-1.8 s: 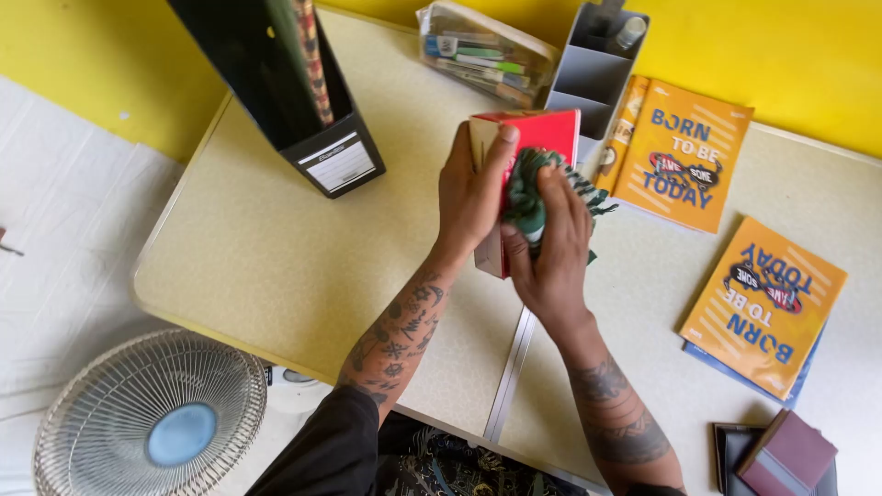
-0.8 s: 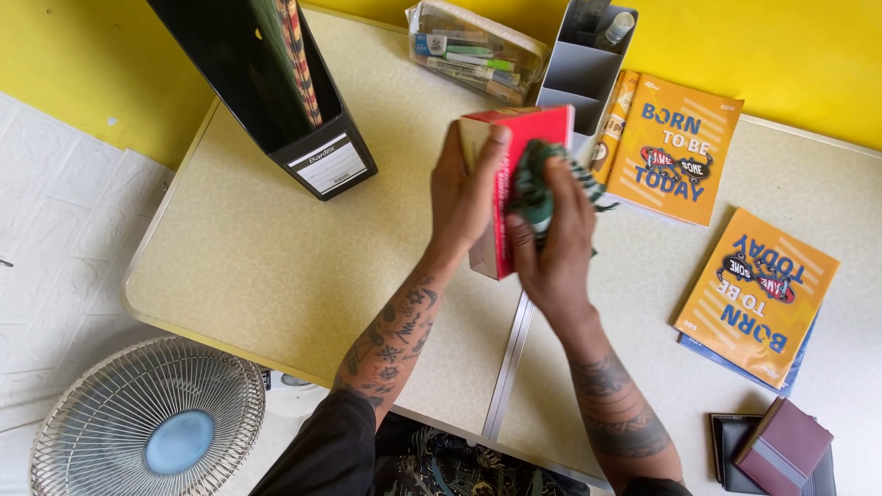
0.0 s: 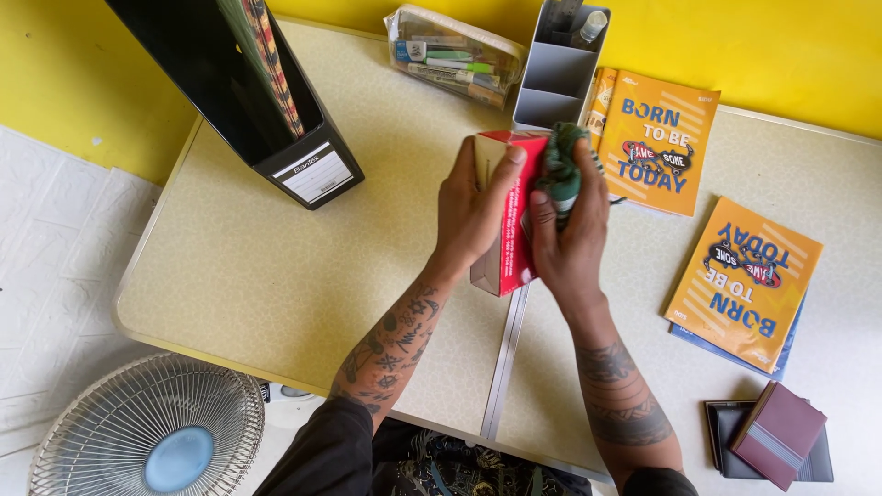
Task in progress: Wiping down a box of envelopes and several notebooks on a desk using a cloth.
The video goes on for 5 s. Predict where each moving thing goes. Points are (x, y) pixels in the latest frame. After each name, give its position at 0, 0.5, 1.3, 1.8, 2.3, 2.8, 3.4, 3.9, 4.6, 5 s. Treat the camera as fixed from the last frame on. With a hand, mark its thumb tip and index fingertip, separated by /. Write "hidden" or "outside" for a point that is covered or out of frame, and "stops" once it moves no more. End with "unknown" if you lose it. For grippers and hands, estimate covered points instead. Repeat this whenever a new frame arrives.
red and white envelope box: (513, 209) (504, 208) (451, 149) (520, 200) (579, 167) (589, 156) (523, 178) (514, 189) (506, 191) (513, 195)
green checked cloth: (562, 168) (554, 174) (522, 172) (591, 200) (632, 213) (619, 214) (567, 174) (549, 182) (539, 188) (556, 184)
left hand: (516, 154)/(505, 154) (511, 152)/(497, 154) (408, 106)/(413, 98) (465, 125)/(514, 131) (594, 246)/(576, 146) (564, 230)/(575, 146) (516, 159)/(512, 147) (503, 145)/(502, 182) (499, 146)/(499, 183) (506, 150)/(499, 187)
right hand: (538, 193)/(583, 145) (529, 198)/(569, 152) (499, 206)/(531, 155) (568, 194)/(565, 157) (623, 165)/(613, 157) (661, 159)/(623, 145) (545, 215)/(599, 147) (516, 208)/(566, 150) (523, 197)/(548, 168) (543, 181)/(555, 171)

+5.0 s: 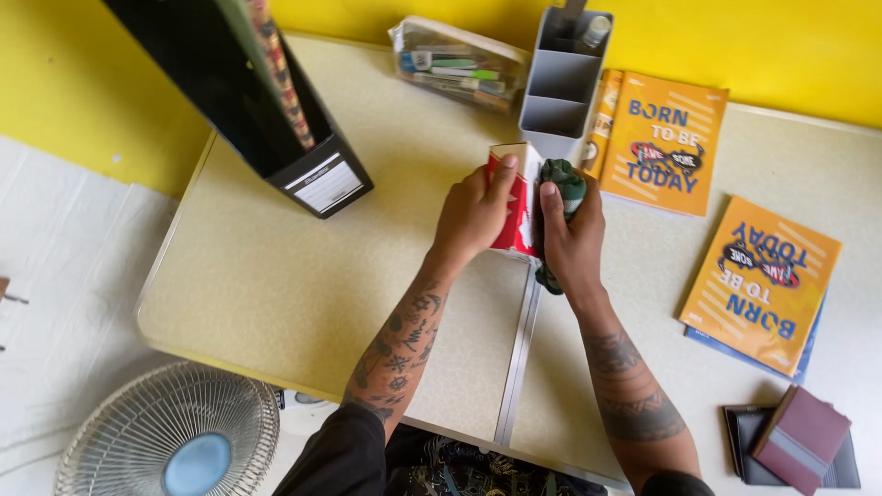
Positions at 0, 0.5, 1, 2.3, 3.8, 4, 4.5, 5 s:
red and white envelope box: (518, 201) (521, 202) (510, 198) (525, 184) (512, 203) (511, 202) (524, 186) (527, 185)
green checked cloth: (561, 189) (568, 190) (546, 196) (558, 185) (557, 186) (554, 187) (567, 178) (583, 177)
left hand: (509, 157)/(505, 193) (496, 154)/(504, 192) (495, 153)/(502, 190) (515, 161)/(507, 161) (536, 178)/(511, 195) (531, 175)/(513, 196) (519, 171)/(511, 166) (514, 171)/(505, 163)
right hand: (547, 186)/(560, 175) (561, 182)/(567, 179) (536, 196)/(549, 180) (540, 208)/(578, 164) (540, 198)/(572, 163) (539, 198)/(569, 163) (543, 211)/(587, 155) (567, 193)/(597, 157)

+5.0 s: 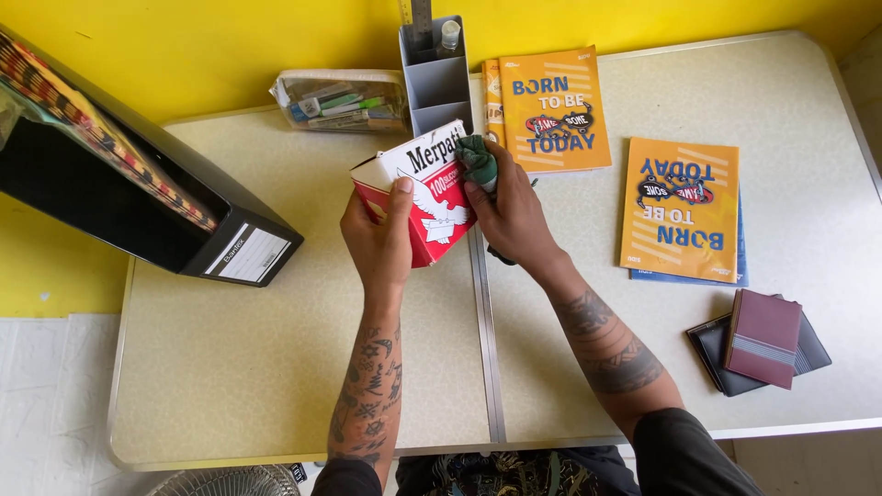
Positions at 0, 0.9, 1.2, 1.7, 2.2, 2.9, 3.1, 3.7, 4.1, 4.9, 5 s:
red and white envelope box: (425, 190) (438, 195) (439, 185) (461, 184) (427, 186) (424, 209) stops
green checked cloth: (478, 165) (514, 147) (534, 214) (509, 244) (550, 165) (455, 175) (462, 172) (451, 178) stops
left hand: (403, 182)/(400, 176) (404, 187)/(406, 177) (344, 190)/(386, 161) (398, 179)/(416, 164) (390, 178)/(381, 167) (415, 180)/(405, 176) (411, 181)/(397, 179) (420, 182)/(400, 180) (424, 183)/(400, 183) (426, 183)/(407, 181) (425, 184)/(410, 182)
right hand: (469, 185)/(486, 143) (503, 150)/(516, 122) (532, 132)/(506, 132) (542, 141)/(502, 137) (590, 120)/(556, 111) (444, 204)/(462, 150) (452, 193)/(473, 148) (442, 205)/(458, 152) stops

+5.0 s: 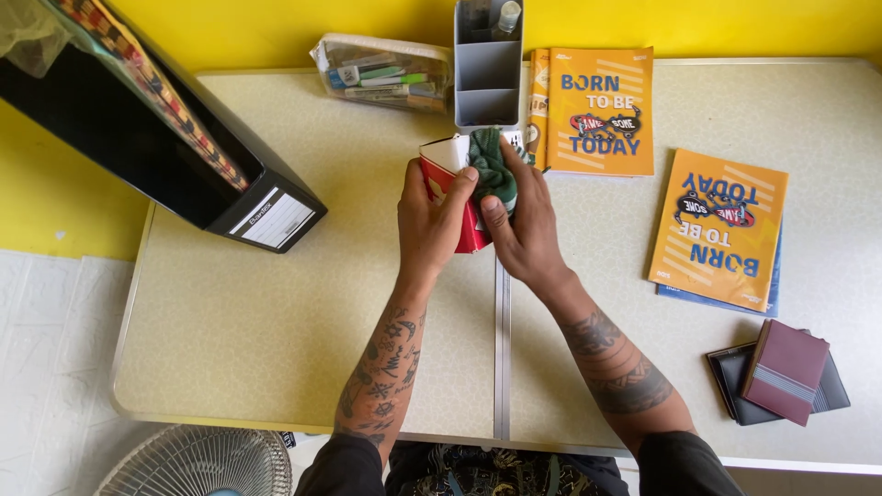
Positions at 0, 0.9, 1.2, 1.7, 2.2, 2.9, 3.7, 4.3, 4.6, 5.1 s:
red and white envelope box: (462, 189) (469, 187) (487, 182) (495, 176) (495, 177) (470, 171) (490, 191) (476, 186) (483, 186) (474, 185)
green checked cloth: (492, 168) (515, 155) (570, 187) (581, 170) (555, 233) (591, 168) (538, 166) (503, 167) (520, 161) (505, 163)
left hand: (468, 170)/(450, 166) (467, 175)/(454, 165) (426, 169)/(438, 153) (431, 149)/(454, 149) (427, 153)/(447, 155) (414, 147)/(418, 145) (464, 164)/(463, 160) (453, 162)/(467, 155) (456, 164)/(465, 154) (446, 163)/(459, 153)
right hand: (484, 198)/(508, 143) (501, 181)/(533, 131) (591, 127)/(547, 136) (627, 121)/(572, 107) (599, 143)/(555, 132) (635, 140)/(593, 112) (524, 169)/(547, 149) (500, 184)/(517, 147) (514, 174)/(530, 146) (498, 184)/(513, 145)

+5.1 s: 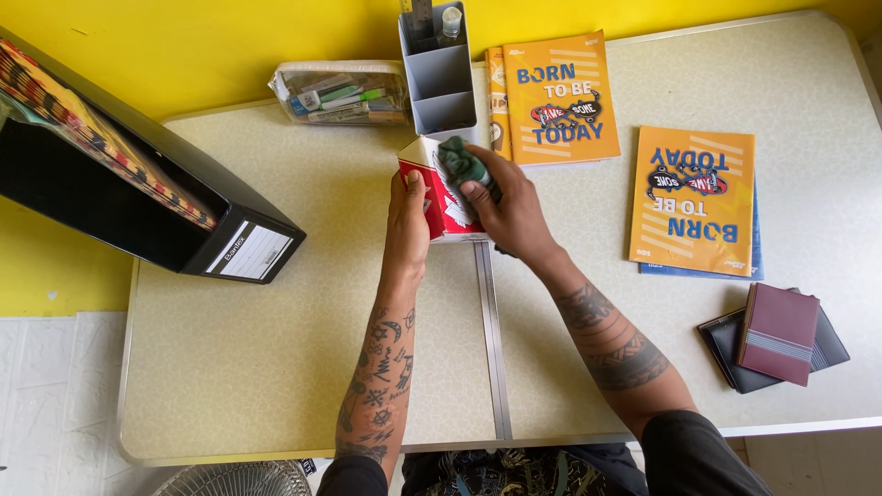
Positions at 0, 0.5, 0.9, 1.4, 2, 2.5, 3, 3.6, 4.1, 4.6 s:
red and white envelope box: (441, 190) (444, 187) (443, 193) (440, 191) (439, 190) (446, 197) (391, 184) (486, 201) (450, 200) (464, 217)
green checked cloth: (464, 165) (449, 174) (473, 168) (453, 180) (458, 176) (480, 167) (468, 180) (563, 250) (574, 169) (488, 172)
left hand: (409, 173)/(423, 161) (407, 174)/(426, 165) (402, 173)/(423, 164) (399, 174)/(424, 167) (402, 172)/(425, 165) (431, 171)/(419, 177) (357, 181)/(344, 165) (409, 183)/(422, 163) (398, 181)/(396, 167) (495, 227)/(458, 173)
right hand: (461, 186)/(470, 146) (447, 196)/(456, 154) (468, 179)/(477, 148) (447, 195)/(457, 157) (454, 188)/(464, 154) (472, 173)/(483, 149) (461, 194)/(469, 154) (578, 139)/(538, 121) (585, 120)/(563, 116) (484, 183)/(498, 141)

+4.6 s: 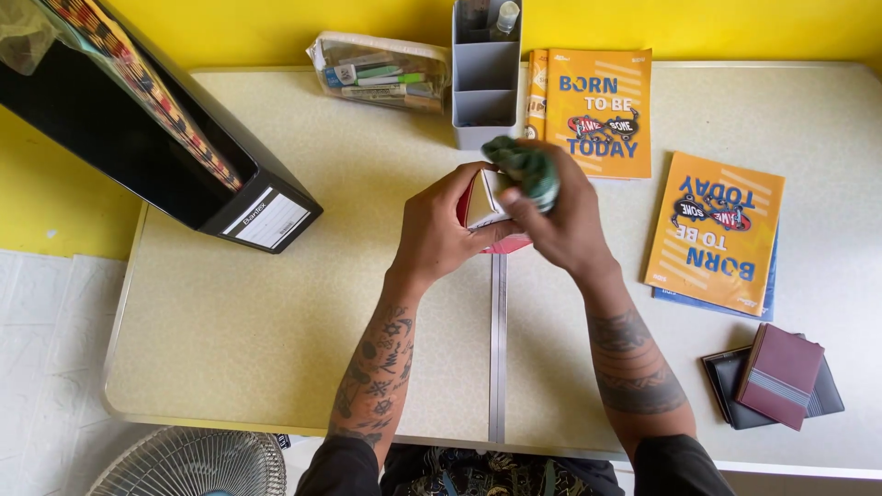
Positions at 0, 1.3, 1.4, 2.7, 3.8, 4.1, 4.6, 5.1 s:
red and white envelope box: (493, 209) (519, 223) (516, 218) (508, 227) (485, 184) (480, 205) (489, 220) (478, 224)
green checked cloth: (525, 168) (561, 202) (555, 202) (611, 214) (521, 172) (507, 171) (522, 171) (495, 187)
left hand: (523, 225)/(494, 165) (525, 251)/(507, 177) (527, 252)/(510, 181) (511, 244)/(479, 160) (476, 170)/(445, 153) (474, 175)/(457, 151) (455, 173)/(460, 173) (457, 172)/(460, 177)
right hand: (521, 179)/(540, 139) (548, 188)/(533, 185) (545, 187)/(529, 185) (635, 190)/(608, 177) (527, 162)/(519, 151) (508, 184)/(508, 156) (520, 166)/(526, 163) (502, 207)/(504, 173)

